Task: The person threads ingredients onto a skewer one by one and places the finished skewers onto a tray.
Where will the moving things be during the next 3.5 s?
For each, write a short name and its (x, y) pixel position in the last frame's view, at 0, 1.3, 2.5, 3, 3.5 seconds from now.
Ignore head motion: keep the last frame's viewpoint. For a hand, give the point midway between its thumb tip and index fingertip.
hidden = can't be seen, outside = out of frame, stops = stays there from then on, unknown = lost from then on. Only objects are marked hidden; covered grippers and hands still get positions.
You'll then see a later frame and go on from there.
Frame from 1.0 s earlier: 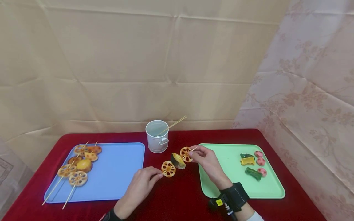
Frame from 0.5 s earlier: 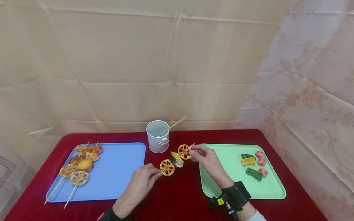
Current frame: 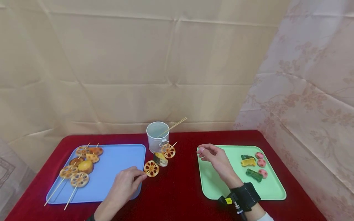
lotus root and fish skewer: (160, 159) (109, 160) (104, 162) stops
left hand: (147, 177) (102, 179) (114, 169) (146, 156) unknown
right hand: (200, 148) (204, 150) (204, 146) (196, 132) unknown

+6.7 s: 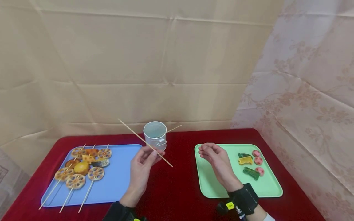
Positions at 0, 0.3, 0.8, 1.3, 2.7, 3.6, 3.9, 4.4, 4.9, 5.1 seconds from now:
bamboo skewer: (145, 142) (146, 144) (145, 150) (146, 153) (152, 160) (163, 173) (165, 177) stops
green pepper piece: (244, 155) (244, 155) (244, 155) hidden (216, 147) (199, 145) (194, 145) (190, 145) stops
left hand: (158, 151) (153, 154) (147, 158) (145, 162) (151, 168) (161, 179) (164, 182) unknown
right hand: (202, 147) (221, 143) (242, 149) (243, 157) (219, 143) (202, 143) (199, 144) (195, 145) stops

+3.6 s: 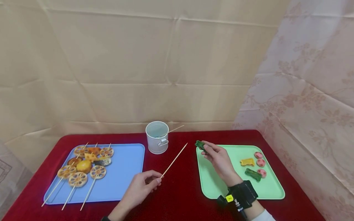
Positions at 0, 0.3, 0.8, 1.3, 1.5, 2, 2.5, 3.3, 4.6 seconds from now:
bamboo skewer: (165, 173) (166, 176) (167, 177) (167, 177) (167, 177) (168, 177) (171, 175) (174, 169) (175, 165)
green pepper piece: (201, 145) (196, 145) (192, 146) (191, 146) (191, 146) (190, 148) (190, 147) (191, 150) (176, 163)
right hand: (204, 144) (201, 144) (196, 145) (196, 145) (195, 146) (195, 146) (195, 146) (194, 149) (180, 160)

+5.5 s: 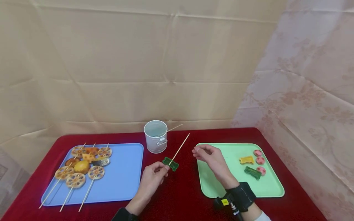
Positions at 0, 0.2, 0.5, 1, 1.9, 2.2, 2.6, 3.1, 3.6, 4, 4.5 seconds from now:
bamboo skewer: (170, 164) (169, 164) (168, 165) (168, 166) (167, 166) (167, 166) (168, 166) (169, 166) (172, 169) (174, 173) (174, 172)
green pepper piece: (171, 164) (170, 164) (169, 166) (168, 166) (168, 167) (168, 167) (168, 167) (169, 167) (172, 170) (175, 173) (174, 173)
yellow pepper piece: (247, 160) (247, 160) (247, 160) (247, 160) (245, 160) (243, 157) (230, 151) (212, 145) (203, 143) (201, 142) (199, 142)
left hand: (170, 169) (168, 169) (168, 170) (166, 171) (167, 171) (167, 171) (167, 171) (168, 172) (171, 174) (173, 178) (173, 177)
right hand: (196, 149) (209, 147) (226, 145) (243, 149) (249, 159) (246, 156) (234, 150) (217, 144) (209, 141) (207, 141) (205, 142)

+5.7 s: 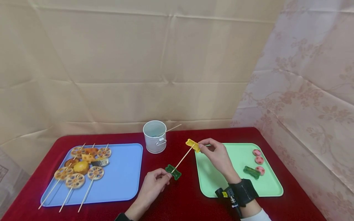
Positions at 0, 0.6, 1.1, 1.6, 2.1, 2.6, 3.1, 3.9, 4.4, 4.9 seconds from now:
yellow pepper piece: (193, 145) (187, 151) (180, 158) (177, 162) (176, 164) (176, 163) (174, 161) stops
green pepper piece: (252, 172) (252, 172) (252, 172) (252, 172) (252, 172) (252, 172) (252, 172) (251, 172) (249, 169) (231, 157)
right hand: (199, 145) (193, 151) (186, 157) (183, 162) (182, 163) (202, 151) (235, 152) (257, 170) (254, 168) (236, 157)

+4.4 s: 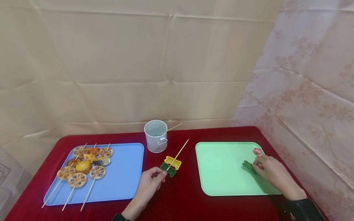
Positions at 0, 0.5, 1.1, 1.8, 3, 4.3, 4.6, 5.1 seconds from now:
green pepper piece: (249, 167) (232, 155) (207, 144) (197, 141) (192, 143) (183, 153) (180, 156) (178, 156)
right hand: (255, 166) (236, 155) (213, 143) (202, 141) (198, 143) (188, 154) (185, 156) (193, 150)

